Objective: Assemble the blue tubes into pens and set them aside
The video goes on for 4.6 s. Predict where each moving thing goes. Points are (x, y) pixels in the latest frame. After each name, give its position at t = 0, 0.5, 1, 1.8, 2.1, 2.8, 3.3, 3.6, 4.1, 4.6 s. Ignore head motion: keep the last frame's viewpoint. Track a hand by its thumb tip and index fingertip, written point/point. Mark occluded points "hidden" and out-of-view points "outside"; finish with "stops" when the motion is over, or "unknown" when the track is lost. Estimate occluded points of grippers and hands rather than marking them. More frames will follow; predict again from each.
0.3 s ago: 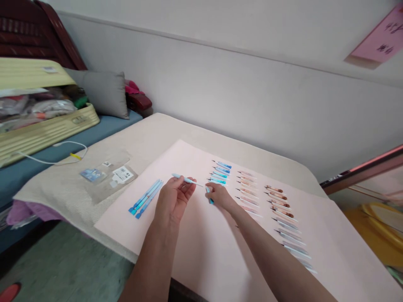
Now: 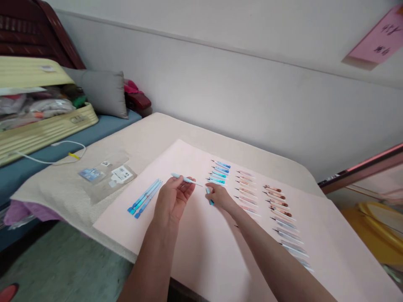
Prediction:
light blue pen tip section with refill: (184, 179) (184, 179) (184, 178) (210, 191) (215, 194) (227, 202) (237, 203) (240, 205) (231, 205) (233, 206)
blue pen barrel tube: (209, 195) (207, 196) (207, 196) (239, 227) (239, 229) (240, 227) (248, 229) (250, 230) (244, 226) (248, 228)
left hand: (184, 177)/(184, 177) (184, 177)/(184, 177) (184, 177)/(183, 177) (215, 189)/(210, 190) (220, 192)/(214, 192) (232, 202)/(229, 204) (243, 209)/(243, 210) (248, 213)/(247, 212) (237, 204)/(236, 209) (237, 204)/(236, 210)
right hand: (208, 196)/(206, 185) (206, 194)/(204, 187) (207, 196)/(203, 188) (239, 223)/(233, 211) (240, 226)/(230, 212) (239, 225)/(236, 219) (246, 219)/(240, 220) (248, 218)/(243, 225) (244, 218)/(235, 224) (246, 222)/(241, 229)

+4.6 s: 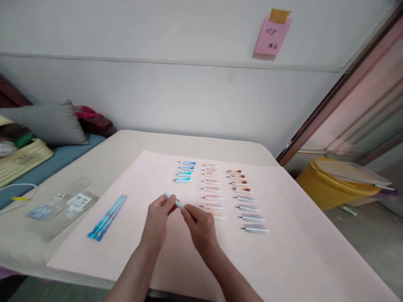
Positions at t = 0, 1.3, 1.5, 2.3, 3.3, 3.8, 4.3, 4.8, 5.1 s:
blue pen barrel tube: (188, 214) (188, 215) (189, 216) (184, 221) (184, 220) (188, 218) (187, 220) (190, 217) (193, 224)
left hand: (175, 196)/(179, 202) (173, 196)/(176, 202) (174, 196)/(177, 203) (164, 194)/(167, 196) (167, 196)/(167, 195) (173, 197)/(177, 193) (181, 203)/(185, 206) (186, 204)/(191, 204) (187, 205)/(194, 204)
right hand: (184, 209)/(184, 217) (184, 210)/(183, 217) (186, 208)/(182, 218) (183, 211)/(179, 222) (181, 213)/(179, 224) (188, 207)/(184, 219) (189, 206)/(182, 216) (189, 206)/(185, 212) (192, 205)/(186, 211)

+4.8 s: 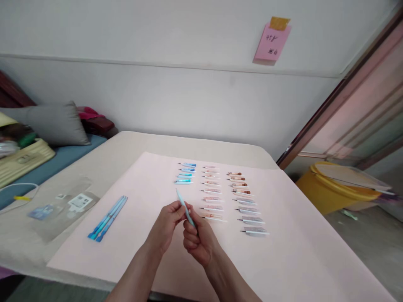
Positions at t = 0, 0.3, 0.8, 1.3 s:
light blue pen tip section with refill: (180, 198) (182, 199) (165, 193) (135, 203)
blue pen barrel tube: (190, 219) (194, 226) (177, 218) (114, 228)
left hand: (187, 206)/(192, 206) (188, 207)/(194, 206) (170, 197)/(173, 199) (131, 210)/(131, 211)
right hand: (190, 208)/(185, 214) (193, 207)/(187, 213) (187, 212)/(181, 220) (184, 218)/(180, 224)

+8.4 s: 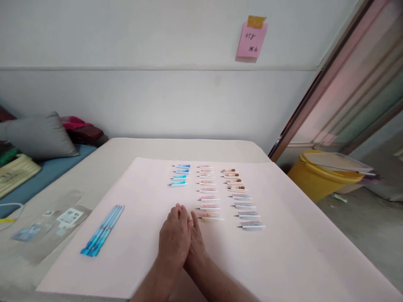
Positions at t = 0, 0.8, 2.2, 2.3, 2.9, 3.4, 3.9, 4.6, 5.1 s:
left hand: (186, 218)/(186, 208) (191, 219)/(192, 206) (190, 218)/(194, 209) (191, 219)/(196, 211) (182, 212)/(181, 210) (179, 218)/(180, 211) (176, 215)/(175, 213) (176, 215)/(174, 214) (174, 222)/(171, 216)
right hand: (171, 230)/(170, 212) (180, 221)/(176, 205) (177, 224)/(174, 208) (177, 222)/(174, 207) (179, 224)/(173, 207) (178, 227)/(171, 208) (174, 229)/(168, 212) stops

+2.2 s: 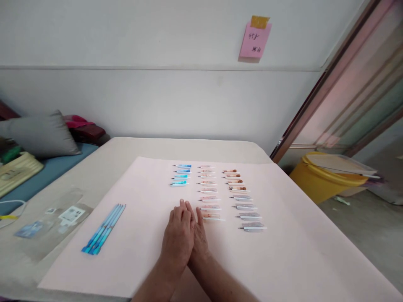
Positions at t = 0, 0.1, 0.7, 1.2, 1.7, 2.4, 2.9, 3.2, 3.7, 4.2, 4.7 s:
left hand: (191, 218)/(195, 209) (193, 219)/(197, 211) (183, 212)/(183, 210) (180, 218)/(181, 211) (178, 215)/(176, 213) (177, 215)/(175, 213) (175, 222)/(172, 216) (175, 222)/(173, 217) (175, 217)/(172, 215) (175, 217)/(173, 215) (175, 221)/(172, 217)
right hand: (178, 224)/(175, 208) (178, 222)/(176, 207) (180, 224)/(174, 207) (179, 227)/(172, 208) (175, 228)/(169, 211) (174, 229)/(168, 212) (174, 231)/(167, 214) (176, 231)/(168, 210) (175, 232)/(168, 212) stops

